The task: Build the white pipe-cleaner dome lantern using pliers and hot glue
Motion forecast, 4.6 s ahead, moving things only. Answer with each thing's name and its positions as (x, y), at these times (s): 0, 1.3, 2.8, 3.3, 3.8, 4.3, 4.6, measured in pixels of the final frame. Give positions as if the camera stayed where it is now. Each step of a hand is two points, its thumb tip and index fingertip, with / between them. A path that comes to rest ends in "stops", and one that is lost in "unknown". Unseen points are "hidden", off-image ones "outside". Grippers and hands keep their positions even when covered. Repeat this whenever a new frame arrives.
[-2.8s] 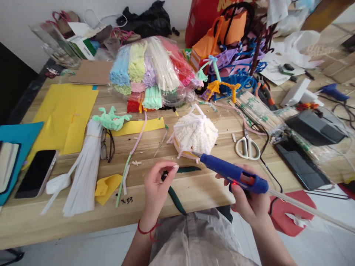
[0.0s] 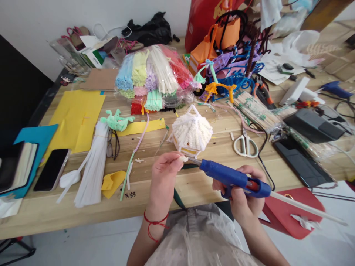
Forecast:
blue hot glue gun: (234, 179) (228, 161) stops
white and yellow pipe-cleaner lantern: (191, 133) (192, 133) (179, 135) (178, 135) (181, 134) (181, 136) (172, 140)
small white pipe-cleaner piece: (184, 158) (175, 148) hidden hidden hidden hidden hidden
left hand: (183, 160)/(177, 158) (173, 147)/(170, 146) (168, 143)/(171, 143) (169, 151)/(175, 144) (176, 161)/(178, 146) (167, 161)/(167, 162) (143, 164)/(151, 155)
right hand: (234, 186)/(239, 176) (187, 154)/(210, 124) (184, 145)/(188, 120) (185, 145)/(190, 121) (188, 146)/(196, 125) (180, 162)/(196, 145) (194, 157)/(192, 152)

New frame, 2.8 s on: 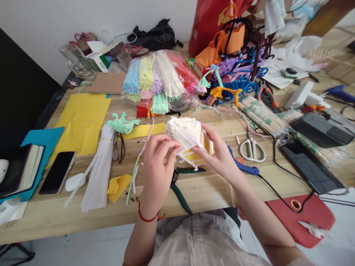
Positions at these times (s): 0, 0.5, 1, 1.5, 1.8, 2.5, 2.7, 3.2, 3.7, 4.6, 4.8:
white and yellow pipe-cleaner lantern: (189, 139) (188, 139) (190, 138) (189, 139) (180, 143) (187, 144) stops
left hand: (178, 147)/(181, 147) (179, 155)/(185, 148) (185, 165)/(188, 150) (176, 165)/(176, 166) (152, 168)/(159, 159) (180, 163)/(176, 142) (180, 161)/(180, 142) (188, 162)/(187, 143) (169, 164)/(161, 152) (171, 175)/(165, 173) (165, 172)/(171, 165)
right hand: (193, 149)/(197, 124) (194, 149)/(199, 125) (197, 150)/(205, 129) (189, 166)/(204, 149) (203, 162)/(201, 156) (205, 144)/(199, 127) (197, 143)/(194, 125) (190, 125)/(183, 126) (215, 117)/(206, 121) (175, 187)/(169, 182) (171, 188)/(165, 182)

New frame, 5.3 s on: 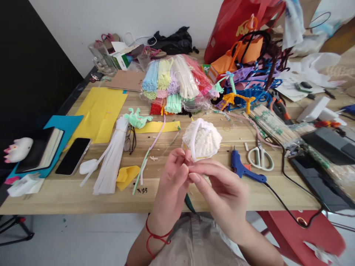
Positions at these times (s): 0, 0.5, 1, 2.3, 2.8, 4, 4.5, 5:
green-handled pliers: (189, 199) (189, 199) (189, 199) (163, 164) (164, 169) (152, 170) (161, 166) (157, 168)
left hand: (185, 164)/(186, 155) (193, 162)/(189, 160) (166, 166)/(170, 165) (156, 176)/(151, 174) (155, 180)/(147, 178) (151, 176)/(147, 173) (150, 176)/(144, 171) (159, 166)/(172, 165)
right hand: (191, 178)/(187, 173) (196, 171)/(196, 174) (207, 176)/(206, 171) (185, 180)/(182, 175) (175, 167)/(163, 168) (193, 178)/(186, 180) (185, 181)/(182, 189) (182, 186)/(175, 192)

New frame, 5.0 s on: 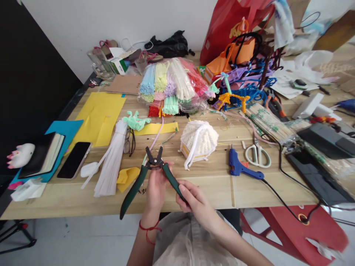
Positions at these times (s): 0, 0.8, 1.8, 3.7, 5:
green-handled pliers: (155, 167) (188, 145) (268, 130) (259, 135) (259, 135)
right hand: (179, 185)/(174, 191) (220, 175)/(206, 174) (273, 162)/(259, 160) (259, 157)/(266, 153) (213, 171)/(209, 165)

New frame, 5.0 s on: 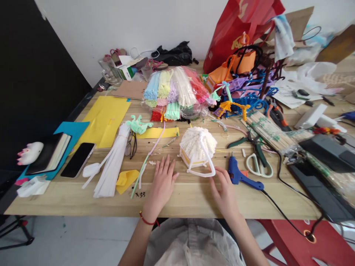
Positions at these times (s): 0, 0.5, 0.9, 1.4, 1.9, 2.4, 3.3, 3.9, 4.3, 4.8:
white and yellow pipe-cleaner lantern: (197, 148) (197, 148) (197, 148) (212, 143) (218, 150) (212, 154) (207, 160) (207, 163) (200, 170) (199, 170)
left hand: (177, 173)/(174, 161) (176, 183)/(174, 169) (176, 163)/(173, 151) (175, 165)/(174, 156) (176, 162)/(173, 153) (175, 162)/(173, 153) (163, 151)/(163, 151) (169, 152)/(173, 144) (175, 154)/(193, 146) (177, 154)/(195, 149)
right hand: (211, 178)/(208, 172) (210, 180)/(207, 174) (186, 169)/(216, 145) (214, 155)/(227, 143) (222, 161)/(227, 152) (217, 170)/(228, 152) (219, 173)/(221, 155) (217, 177)/(220, 158) (222, 167)/(209, 155) (220, 162)/(200, 151)

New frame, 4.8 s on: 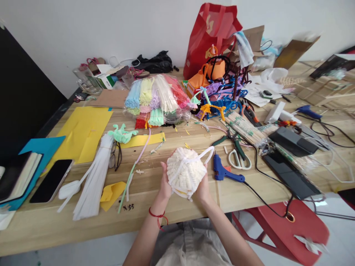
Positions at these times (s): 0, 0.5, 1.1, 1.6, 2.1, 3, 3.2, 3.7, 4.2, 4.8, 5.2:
white and yellow pipe-cleaner lantern: (186, 172) (183, 171) (184, 171) (185, 170) (189, 168) (195, 153) (201, 157) (200, 161) (208, 166) (213, 167) (210, 168)
left hand: (163, 159)/(181, 152) (137, 159)/(159, 141) (157, 154)/(179, 142) (138, 160)/(158, 140) (164, 178)/(172, 154) (142, 170)/(148, 168) (137, 169)/(159, 168) (171, 169)/(171, 178) (172, 157)/(171, 145) (134, 146)/(139, 143) (145, 149)/(150, 149)
right hand: (204, 162)/(186, 154) (213, 159)/(207, 147) (209, 153)/(193, 142) (222, 164)/(214, 148) (195, 182)/(211, 146) (202, 149)/(214, 132) (225, 145)/(219, 139) (228, 152)/(221, 145) (231, 149)/(219, 147) (239, 151)/(226, 147) (237, 153)/(226, 149)

